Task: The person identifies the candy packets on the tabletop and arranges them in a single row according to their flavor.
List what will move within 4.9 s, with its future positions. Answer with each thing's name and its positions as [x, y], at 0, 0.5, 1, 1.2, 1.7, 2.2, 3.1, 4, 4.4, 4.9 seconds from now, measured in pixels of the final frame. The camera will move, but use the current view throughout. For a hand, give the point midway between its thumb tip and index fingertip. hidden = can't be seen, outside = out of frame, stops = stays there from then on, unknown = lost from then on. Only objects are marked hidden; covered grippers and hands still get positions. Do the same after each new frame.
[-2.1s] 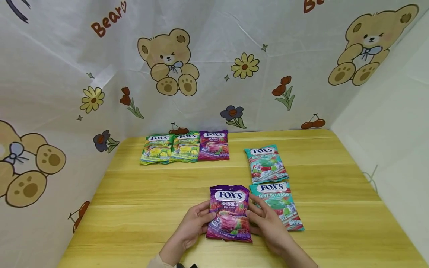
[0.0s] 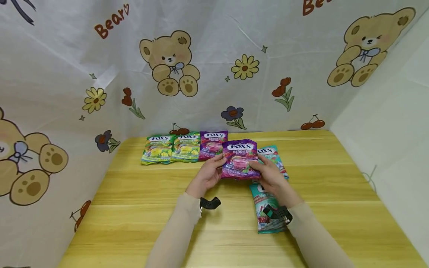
purple Fox's berries candy packet: [240, 159] [241, 149] [241, 143] stops
left hand: [229, 156] [228, 148] [230, 143] [230, 141] [229, 140] [231, 143] [231, 144] [228, 152] [228, 160] [238, 169]
right hand: [256, 157] [254, 148] [252, 143] [253, 141] [254, 140] [256, 141] [257, 142] [265, 145] [271, 150] [286, 155]

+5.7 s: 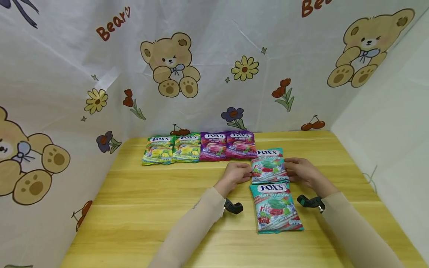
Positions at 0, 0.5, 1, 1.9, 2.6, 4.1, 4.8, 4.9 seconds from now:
teal Fox's mint candy packet: [269, 165] [271, 166] [276, 169] [276, 160] [276, 146] [269, 145] stops
left hand: [254, 167] [259, 166] [263, 169] [266, 160] [265, 150] [260, 152] [255, 156] [254, 158]
right hand: [287, 161] [283, 162] [290, 164] [289, 157] [288, 145] [283, 146] [290, 151] [291, 152]

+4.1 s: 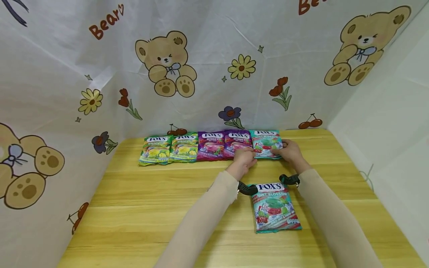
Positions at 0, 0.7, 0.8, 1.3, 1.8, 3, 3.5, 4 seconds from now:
teal Fox's mint candy packet: [273, 207] [273, 207] [273, 207] [273, 207] [273, 207] [273, 206] [273, 203] [276, 193]
left hand: [258, 151] [253, 155] [252, 157] [247, 170] [248, 183] [256, 198] [258, 196] [259, 188]
right hand: [281, 145] [288, 149] [289, 151] [288, 165] [289, 178] [287, 194] [283, 194] [288, 189]

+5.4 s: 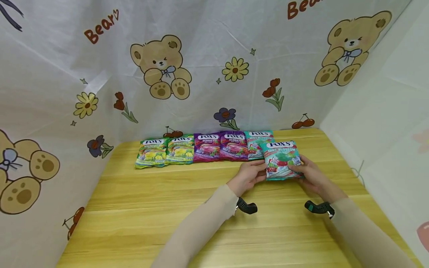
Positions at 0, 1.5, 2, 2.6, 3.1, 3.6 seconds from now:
teal Fox's mint candy packet: [282, 160] [291, 142] stops
left hand: [270, 162] [282, 157] [282, 157] [281, 160] [272, 167] [252, 174]
right hand: [294, 159] [303, 140] [306, 144] [310, 147] [309, 154] [294, 163]

